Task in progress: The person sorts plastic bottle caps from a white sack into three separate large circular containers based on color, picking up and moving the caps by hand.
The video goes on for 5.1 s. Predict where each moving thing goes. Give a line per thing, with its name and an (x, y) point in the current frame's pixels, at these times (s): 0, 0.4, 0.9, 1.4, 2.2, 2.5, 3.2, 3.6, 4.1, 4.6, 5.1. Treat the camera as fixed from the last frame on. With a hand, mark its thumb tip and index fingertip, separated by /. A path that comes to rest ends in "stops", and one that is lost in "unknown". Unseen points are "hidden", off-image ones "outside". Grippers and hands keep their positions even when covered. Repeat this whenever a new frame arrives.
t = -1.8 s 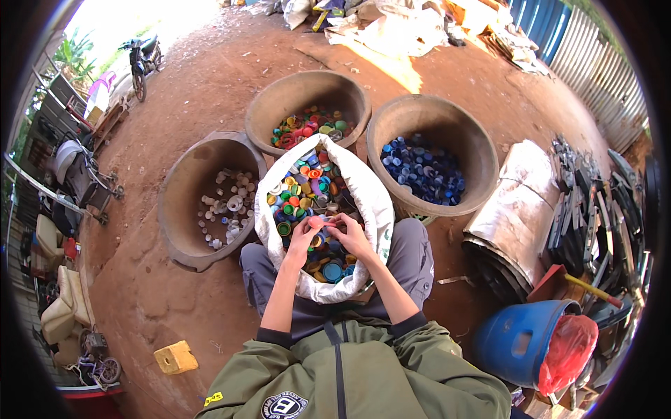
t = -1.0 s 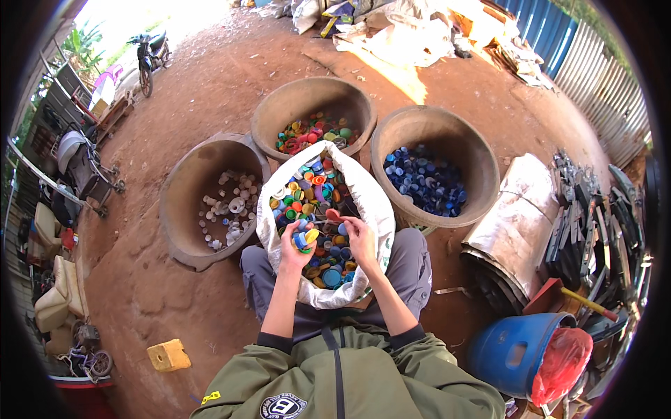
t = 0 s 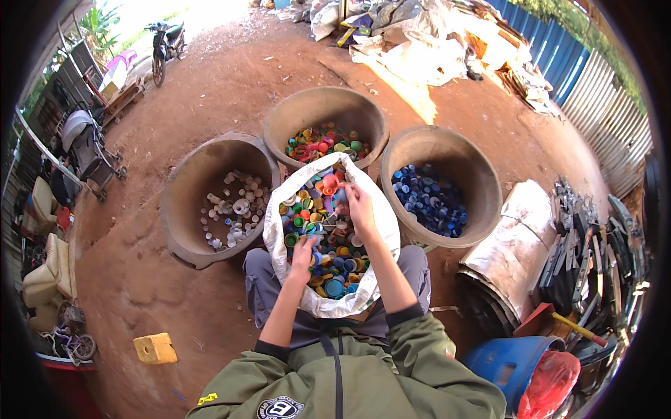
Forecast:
handful of mixed-color bottle caps: (311, 249) (312, 256) (311, 251) (316, 258) (324, 261) (322, 255) (325, 259) (310, 253) (303, 250) (290, 242) (279, 238)
bunch of blue bottle caps: hidden (341, 189) (343, 237) (334, 244) (348, 249) (339, 250) (334, 247) (331, 246) (338, 248) stops
left hand: (314, 237)/(318, 239) (312, 238)/(317, 240) (310, 233)/(318, 236) (314, 236)/(323, 236) (330, 241)/(340, 239) (323, 239)/(338, 232) (331, 252)/(342, 228) (315, 242)/(330, 222) (309, 236)/(320, 217) (293, 228)/(304, 208) (279, 220)/(288, 200)
right hand: (347, 185)/(341, 185) (345, 182)/(338, 177) (348, 231)/(338, 229) (333, 248)/(332, 234) (350, 234)/(342, 235) (345, 238)/(334, 238) (351, 234)/(332, 235) (338, 239)/(331, 237) (330, 249)/(336, 243) (325, 252)/(329, 242) (331, 247)/(333, 243)

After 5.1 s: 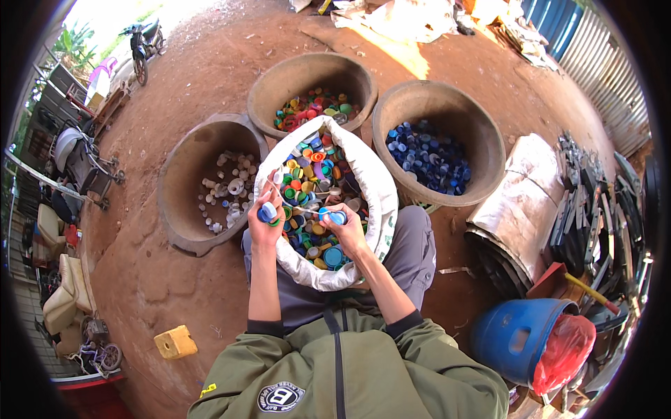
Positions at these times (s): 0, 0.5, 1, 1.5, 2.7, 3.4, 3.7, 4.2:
handful of mixed-color bottle caps: (268, 214) (285, 204) (293, 213) (311, 211) (309, 210) (310, 207) (300, 208) (248, 188)
bunch of blue bottle caps: (333, 217) (336, 217) (331, 217) (330, 222) (339, 211) (335, 211) (332, 216) (363, 210)
left hand: (266, 195)/(273, 173) (286, 186)/(295, 177) (291, 193)/(305, 182) (318, 203)/(317, 184) (326, 213)/(322, 196) (315, 201)/(319, 198) (286, 191)/(302, 192) (236, 178)/(250, 171)
right hand: (324, 216)/(326, 211) (326, 217)/(328, 213) (338, 204)/(328, 207) (332, 204)/(324, 208) (331, 205)/(326, 208) (328, 206)/(322, 202) (340, 203)/(325, 201) (374, 196)/(356, 194)

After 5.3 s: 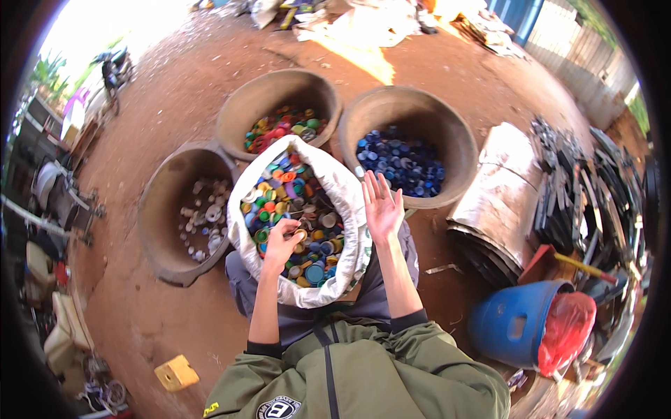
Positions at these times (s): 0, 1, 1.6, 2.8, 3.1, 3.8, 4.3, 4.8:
handful of mixed-color bottle caps: (292, 235) (288, 234) (277, 233) (265, 212) hidden hidden hidden hidden
green bottle cap: hidden hidden hidden (301, 200) (277, 120) hidden hidden hidden
left hand: (302, 235)/(298, 226) (294, 231)/(293, 228) (282, 226)/(285, 219) (265, 217)/(261, 207) (273, 230)/(272, 221) (278, 232)/(283, 228) (298, 245)/(293, 234) (303, 246)/(299, 233)
right hand: (400, 187)/(378, 175) (364, 167)/(369, 159) (308, 229)/(306, 225) (297, 186)/(290, 188) (288, 130)/(281, 131) (270, 211)/(269, 209) (303, 221)/(300, 216) (314, 245)/(310, 231)

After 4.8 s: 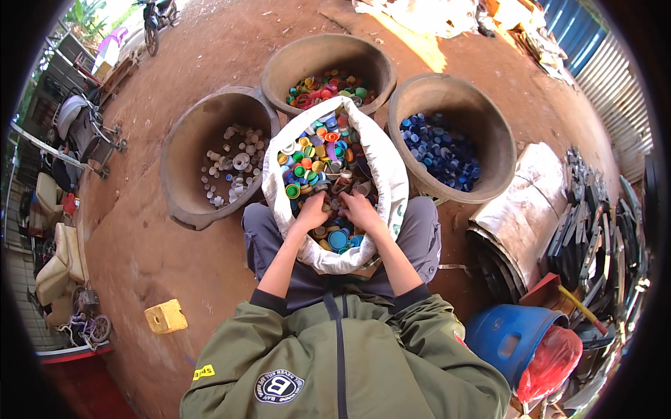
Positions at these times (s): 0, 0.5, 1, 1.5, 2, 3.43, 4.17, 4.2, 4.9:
bunch of yellow and orange bottle caps: hidden (323, 199) (322, 192) (319, 187) (322, 183) (318, 182) (333, 178) (334, 178) (326, 186)
left hand: (330, 210)/(330, 196) (319, 182)/(331, 185) (313, 183)/(327, 179) (311, 171)/(327, 173) (335, 181)/(337, 176) (333, 185)/(331, 171) (324, 179)/(330, 180) (324, 178)/(331, 179) (327, 183)/(327, 183)
right hand: (342, 211)/(341, 197) (351, 181)/(341, 178) (354, 176)/(343, 170) (345, 180)/(349, 169) (342, 181)/(347, 177) (344, 174)/(332, 176) (402, 151)/(383, 143) (380, 160)/(369, 151) (334, 196)/(334, 176)

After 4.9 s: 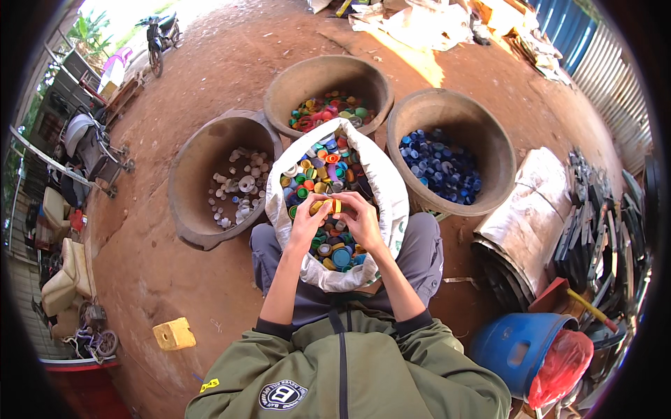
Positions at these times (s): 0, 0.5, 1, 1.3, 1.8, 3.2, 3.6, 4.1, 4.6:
bunch of yellow and orange bottle caps: (327, 206) (339, 210) (340, 213) (335, 215) (339, 95) hidden hidden hidden hidden
white bottle cap: hidden hidden hidden hidden (328, 226) (341, 209) (343, 202) hidden hidden
dark blue bottle cap: hidden hidden hidden (323, 224) hidden (331, 214) (320, 212) (338, 199) (357, 185)
left hand: (328, 203)/(329, 203) (323, 201)/(330, 203) (328, 208)/(327, 191) (341, 226)/(340, 189) (322, 219)/(333, 211) (333, 216)/(329, 209) (315, 210)/(320, 208) (318, 213)/(320, 205) (321, 212)/(321, 208)
right hand: (335, 216)/(335, 196) (338, 209)/(340, 198) (350, 198)/(334, 198) (350, 201)/(334, 202) (359, 81)/(341, 91) (339, 217)/(342, 201) (343, 204)/(350, 195) (277, 177)/(276, 169) (363, 187)/(360, 180)

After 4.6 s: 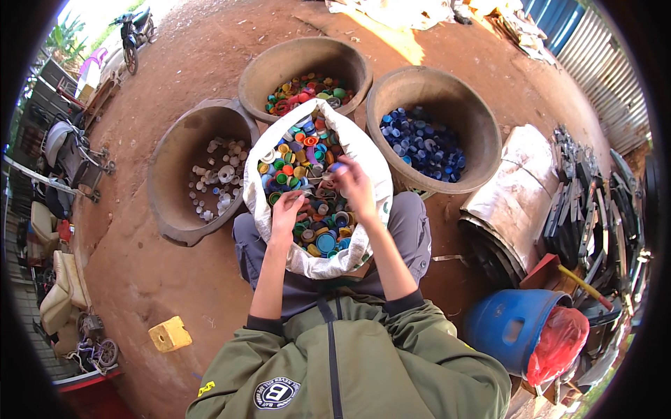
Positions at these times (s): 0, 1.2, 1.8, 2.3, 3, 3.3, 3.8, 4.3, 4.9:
handful of green, red and yellow caps: hidden hidden (317, 204) (315, 202) (310, 199) (307, 196) (305, 200) (303, 199) (304, 194)
left hand: (301, 197)/(302, 193) (329, 238)/(319, 216) (302, 191)/(308, 191) (303, 188)/(310, 189) (293, 188)/(306, 182) (291, 185)/(302, 176) (297, 189)/(304, 180) (293, 188)/(302, 180) (304, 194)/(309, 185)
right hand: (343, 169)/(340, 162) (322, 227)/(328, 212) (329, 195)/(326, 197) (326, 191)/(325, 191) (324, 188)/(318, 184) (316, 191)/(316, 175) (313, 199)/(320, 169) (322, 193)/(322, 182) (310, 204)/(313, 186)

